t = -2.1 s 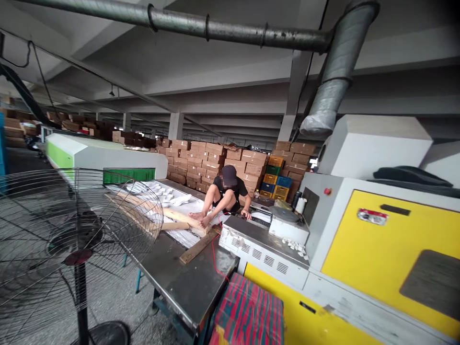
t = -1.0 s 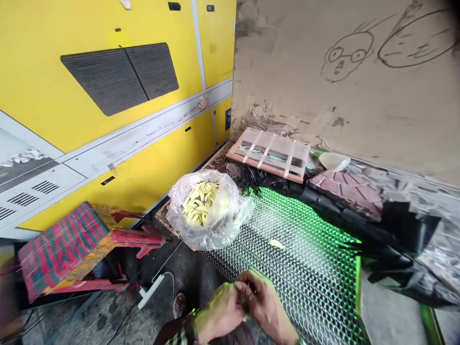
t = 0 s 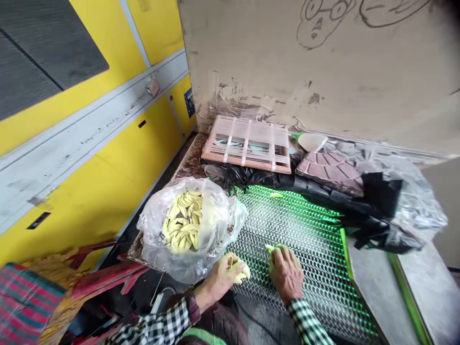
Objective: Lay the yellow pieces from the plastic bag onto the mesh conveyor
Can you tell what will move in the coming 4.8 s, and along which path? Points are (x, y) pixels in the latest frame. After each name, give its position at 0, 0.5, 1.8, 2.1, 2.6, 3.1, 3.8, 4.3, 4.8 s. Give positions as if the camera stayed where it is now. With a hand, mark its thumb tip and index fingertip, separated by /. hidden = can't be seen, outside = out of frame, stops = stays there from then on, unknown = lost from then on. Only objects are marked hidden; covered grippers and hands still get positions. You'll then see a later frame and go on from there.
handful of yellow pieces: (240, 270) (253, 274) (245, 275) (242, 277) (244, 273) (254, 270) (245, 268) (241, 272) (244, 275)
yellow crescent piece: (270, 248) (273, 226) hidden hidden hidden hidden hidden hidden hidden
yellow crescent piece: hidden (271, 257) (280, 200) hidden hidden hidden hidden hidden hidden
yellow crescent piece: hidden hidden (261, 275) (268, 259) (271, 233) (271, 233) hidden hidden hidden
yellow crescent piece: hidden hidden hidden hidden (275, 271) (280, 260) (280, 260) (280, 260) hidden
yellow crescent piece: hidden hidden hidden hidden hidden hidden (251, 274) (270, 258) (270, 258)
left hand: (246, 262)/(241, 270) (261, 260)/(254, 262) (260, 274)/(256, 274) (251, 278)/(248, 274) (255, 272)/(252, 273) (257, 259)/(257, 253) (249, 259)/(248, 250) (244, 259)/(247, 250) (245, 262)/(246, 252)
right hand: (274, 251)/(272, 254) (271, 257)/(270, 260) (268, 270)/(266, 274) (275, 261)/(273, 261) (277, 268)/(273, 268) (269, 286)/(264, 276) (256, 281)/(252, 274) (255, 272)/(251, 268) (271, 270)/(269, 267)

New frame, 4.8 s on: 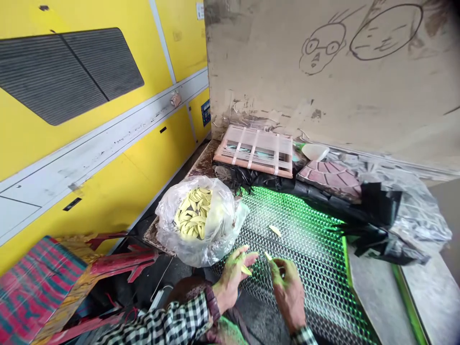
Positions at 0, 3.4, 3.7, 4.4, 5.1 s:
handful of yellow pieces: hidden (196, 210) (200, 215) (258, 272) (265, 280)
yellow crescent piece: hidden hidden hidden (285, 264) (285, 244)
left hand: (245, 253)/(246, 246) (196, 197)/(201, 198) (208, 205)/(212, 215) (268, 258)/(263, 267) (270, 272)/(267, 274)
right hand: (269, 264)/(267, 263) (225, 200)/(228, 195) (238, 206)/(246, 194) (283, 268)/(279, 265) (275, 280)/(272, 282)

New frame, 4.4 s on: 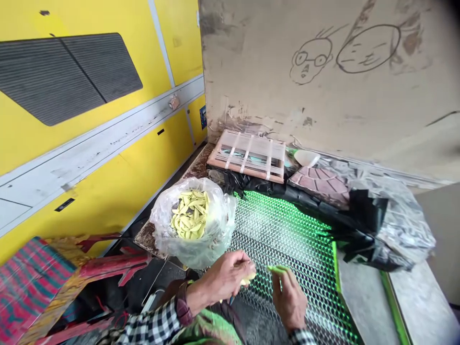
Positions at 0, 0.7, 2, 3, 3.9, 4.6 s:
handful of yellow pieces: (247, 278) (256, 287) (241, 281) (246, 262) (243, 260) (239, 270)
yellow crescent piece: (276, 270) (277, 250) hidden hidden hidden hidden
yellow crescent piece: hidden (265, 287) (283, 202) hidden hidden hidden
yellow crescent piece: hidden hidden (271, 276) (280, 228) hidden hidden
yellow crescent piece: hidden hidden hidden hidden (269, 269) (271, 246)
left hand: (258, 264)/(253, 273) (262, 278)/(259, 280) (247, 256)/(249, 260) (252, 260)/(251, 259) (249, 255)/(245, 260) (248, 256)/(248, 260)
right hand: (275, 275)/(272, 271) (265, 287)/(263, 289) (278, 289)/(275, 283) (250, 276)/(249, 272) (270, 275)/(267, 272) (269, 275)/(269, 275)

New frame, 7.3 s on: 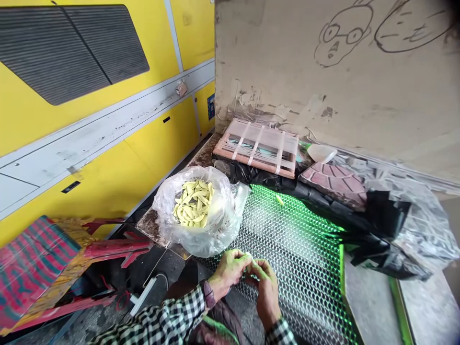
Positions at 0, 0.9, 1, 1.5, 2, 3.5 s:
handful of yellow pieces: (243, 259) (240, 263) (236, 265) (235, 259) (231, 260) hidden
yellow crescent piece: hidden (261, 264) (262, 259) (269, 236) (269, 236) hidden
yellow crescent piece: hidden hidden hidden (239, 261) (257, 261) (275, 201)
left hand: (255, 257)/(247, 262) (250, 257)/(247, 262) (245, 255)/(246, 255) (242, 247)/(240, 244) (234, 243)/(236, 244) (249, 262)/(248, 249)
right hand: (252, 261)/(252, 270) (258, 259)/(260, 270) (264, 258)/(268, 266) (237, 265)/(236, 267) (260, 264)/(260, 264) (257, 264)/(255, 266)

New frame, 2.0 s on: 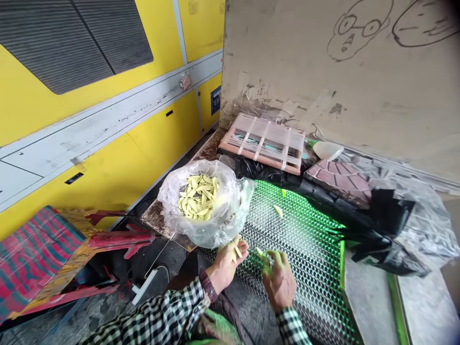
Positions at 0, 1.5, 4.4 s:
yellow crescent piece: (261, 254) (280, 197) hidden
left hand: (239, 236)/(240, 237) (254, 255)/(252, 243) (197, 183)/(201, 183)
right hand: (264, 257)/(263, 257) (261, 257)/(258, 258) (219, 204)/(220, 204)

